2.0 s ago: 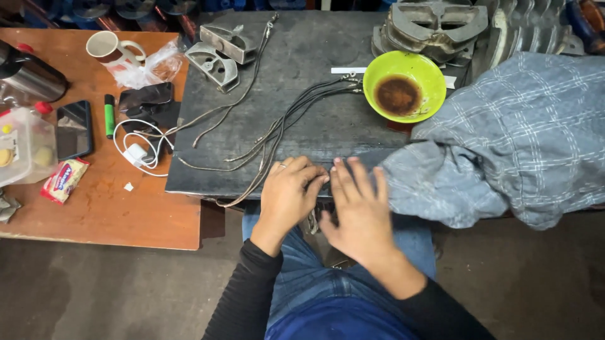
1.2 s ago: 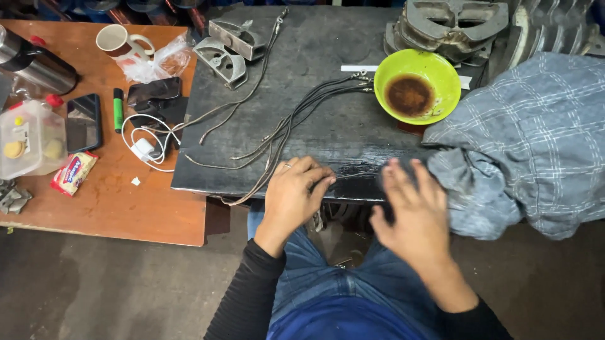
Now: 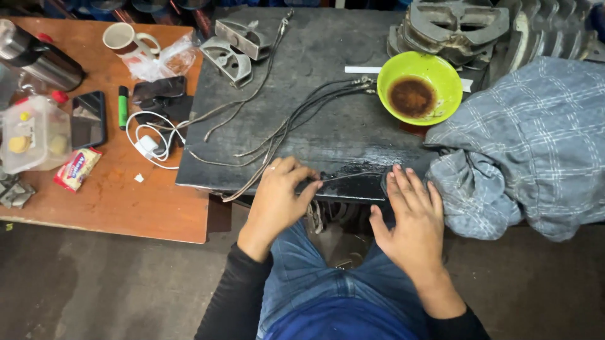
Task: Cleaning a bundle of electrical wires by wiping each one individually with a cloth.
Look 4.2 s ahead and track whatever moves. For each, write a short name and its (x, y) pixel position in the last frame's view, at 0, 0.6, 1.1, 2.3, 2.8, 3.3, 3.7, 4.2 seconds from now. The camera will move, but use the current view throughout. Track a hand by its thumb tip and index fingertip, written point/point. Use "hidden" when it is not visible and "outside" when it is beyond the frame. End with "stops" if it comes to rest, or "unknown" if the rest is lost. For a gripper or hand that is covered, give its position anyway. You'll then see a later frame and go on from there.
thin wire with ring terminal: (344, 177) (333, 180) (330, 181) (324, 179) (330, 179) stops
small dark gray wiping cloth: (386, 183) (360, 182) (346, 185) (331, 173) (339, 175) (342, 175) (342, 176) (337, 173)
right hand: (375, 210)/(388, 176) (362, 215)/(360, 176) (343, 221)/(342, 180) (341, 182)/(334, 182) (350, 186)/(340, 186) (353, 180)/(342, 180) (354, 181)/(341, 181) (348, 182)/(337, 180)

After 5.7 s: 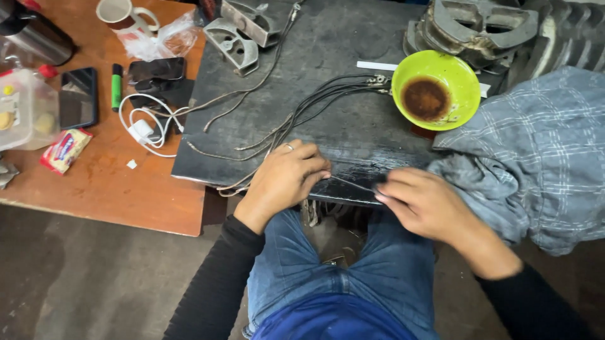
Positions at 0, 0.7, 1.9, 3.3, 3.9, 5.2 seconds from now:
thin wire with ring terminal: (347, 182) (345, 180) (332, 174) hidden hidden (466, 127)
small dark gray wiping cloth: (380, 182) (375, 190) (342, 174) (339, 167) (340, 163) (435, 229)
left hand: (328, 175)/(325, 174) (326, 174)/(323, 171) (327, 174)/(323, 171) (325, 170)/(324, 167) (324, 166)/(321, 163) (394, 186)/(398, 188)
right hand: (380, 198)/(377, 193) (375, 231)/(372, 192) (337, 220)/(337, 173) (340, 220)/(338, 175) (336, 215)/(336, 172) (451, 214)/(458, 209)

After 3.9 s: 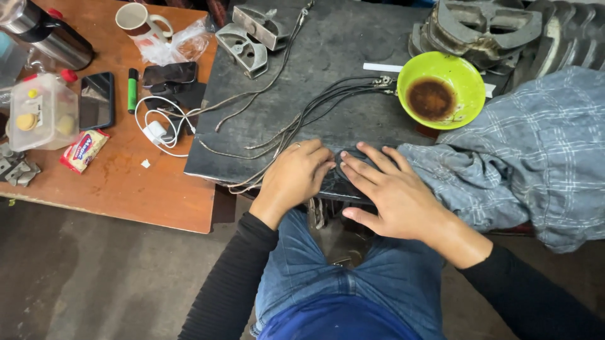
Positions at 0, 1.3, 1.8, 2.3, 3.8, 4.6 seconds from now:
thin wire with ring terminal: hidden (470, 124) (493, 152) (418, 167) (381, 196) (360, 187)
small dark gray wiping cloth: (348, 162) (440, 224) (443, 211) (415, 212) (400, 207) (390, 209)
left hand: (332, 166)/(328, 163) (400, 181)/(405, 184) (421, 207)/(422, 205) (396, 209)/(400, 211) (377, 204)/(377, 221) (354, 198)/(364, 213)
right hand: (344, 213)/(344, 171) (456, 208)/(463, 204) (440, 197)/(465, 197) (415, 196)/(442, 203) (397, 192)/(419, 201) (383, 179)/(380, 176)

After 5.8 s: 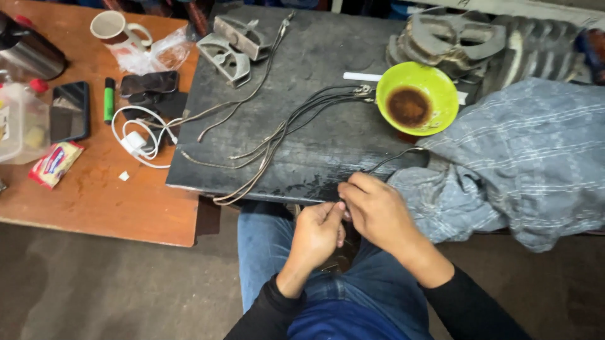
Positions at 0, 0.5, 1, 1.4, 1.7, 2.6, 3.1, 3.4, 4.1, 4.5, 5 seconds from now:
thin wire with ring terminal: (367, 173) (343, 193) (322, 192) (341, 194) (343, 196) (336, 201) (338, 195) stops
small dark gray wiping cloth: (350, 210) (430, 102) (404, 103) (431, 100) (422, 106) (348, 195) (369, 176) (364, 181) (353, 188) (350, 191) (353, 185)
left hand: (341, 203)/(352, 221) (333, 208)/(348, 219) (314, 214)/(325, 209) (336, 213)/(346, 213) (338, 213)/(349, 214) (332, 211)/(346, 212) (331, 210)/(337, 218) (331, 208)/(329, 213) (331, 203)/(325, 215) (331, 200)/(324, 216) (333, 208)/(326, 219)
right hand: (346, 198)/(338, 197) (415, 102)/(416, 97) (408, 104)/(406, 109) (422, 103)/(419, 95) (425, 93)/(426, 99) (342, 201)/(342, 202) (356, 175)/(354, 169) (354, 179)/(351, 174) (351, 190)/(349, 196) stops

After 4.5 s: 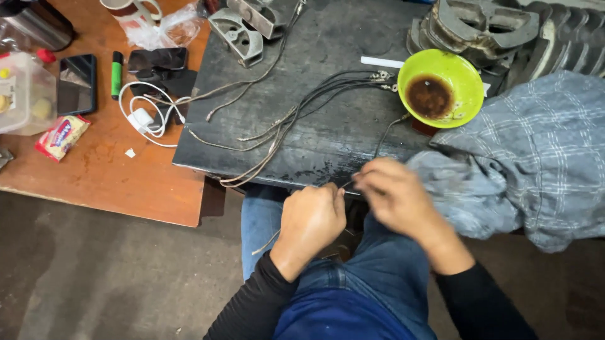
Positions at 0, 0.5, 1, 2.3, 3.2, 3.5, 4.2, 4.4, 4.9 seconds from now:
thin wire with ring terminal: (346, 185) (348, 185) (354, 185) (359, 189) (377, 187) (409, 213) (414, 225) (432, 236) (420, 234)
small dark gray wiping cloth: (359, 181) (362, 174) (374, 166) hidden (427, 206) (419, 215) (419, 218) (423, 216) (420, 221)
left hand: (339, 189)/(331, 205) (341, 197)/(333, 208) (338, 200)/(330, 211) (359, 197)/(348, 212) (370, 202)/(373, 221) (399, 225)/(394, 247) (408, 242)/(397, 262) (420, 255)/(404, 273) (409, 247)/(395, 269)
right hand: (358, 184)/(358, 187) (359, 181)/(360, 186) (369, 174)/(371, 178) (366, 189)/(363, 190) (447, 191)/(460, 169) (431, 208)/(435, 175) (429, 200)/(419, 196) (461, 186)/(433, 219) (451, 191)/(431, 217)

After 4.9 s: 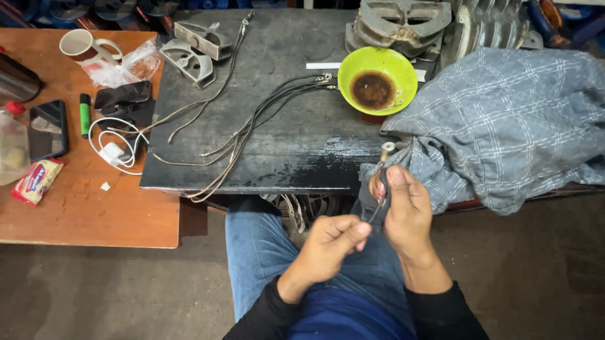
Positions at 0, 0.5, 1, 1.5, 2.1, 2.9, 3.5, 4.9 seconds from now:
thin wire with ring terminal: (375, 212) (357, 193) (362, 202) (361, 190) (366, 191) (366, 202) (357, 189) (364, 196)
small dark gray wiping cloth: (372, 200) (368, 210) (373, 207) (370, 199) (364, 211) (371, 194) (370, 198) (370, 191)
left hand: (367, 226)/(359, 250) (351, 202)/(360, 218) (351, 210)/(350, 234) (346, 196)/(335, 218) (352, 204)/(347, 219) (361, 212)/(345, 236) (349, 191)/(354, 205) (361, 194)/(362, 209)
right hand: (394, 168)/(382, 195) (369, 189)/(361, 172) (375, 180)/(370, 171) (383, 197)/(380, 166) (354, 201)/(353, 190) (385, 161)/(377, 178) (378, 162)/(372, 149) (373, 173)/(370, 174)

